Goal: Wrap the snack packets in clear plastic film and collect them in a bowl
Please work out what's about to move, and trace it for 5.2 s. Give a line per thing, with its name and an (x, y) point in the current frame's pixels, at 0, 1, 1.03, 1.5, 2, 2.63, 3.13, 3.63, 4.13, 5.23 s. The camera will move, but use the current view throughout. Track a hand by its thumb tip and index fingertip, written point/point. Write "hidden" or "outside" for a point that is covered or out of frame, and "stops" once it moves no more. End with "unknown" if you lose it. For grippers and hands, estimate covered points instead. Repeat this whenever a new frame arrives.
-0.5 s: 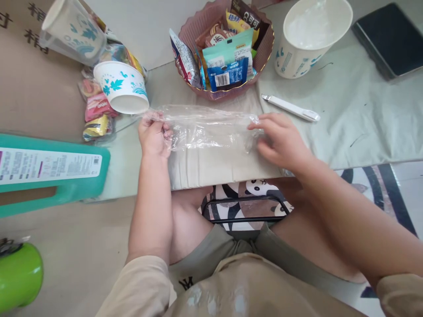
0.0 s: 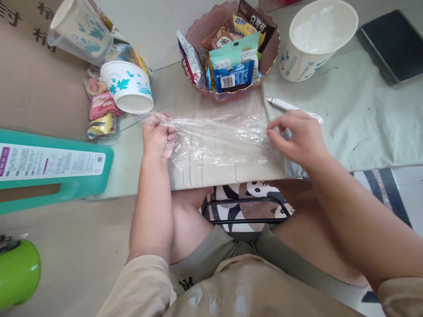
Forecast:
clear plastic film: (220, 139) (230, 147) (230, 145) (229, 146) (229, 147) (223, 144) (222, 147) (214, 161) (212, 167) (230, 146)
left hand: (175, 126)/(162, 124) (185, 124)/(182, 123) (186, 124)/(182, 120) (178, 125)/(171, 127) (181, 129)/(174, 128) (175, 123)/(164, 128) (175, 122)/(165, 125) (181, 124)/(171, 128) (194, 116)/(187, 113) (213, 125)/(206, 125)
right hand: (265, 138)/(267, 138) (270, 119)/(276, 120) (270, 120)/(275, 120) (266, 120)/(275, 119) (270, 126)/(277, 127) (261, 132)/(267, 128) (252, 157)/(256, 130) (253, 183)/(254, 182) (228, 155)/(232, 154) (249, 140)/(256, 142)

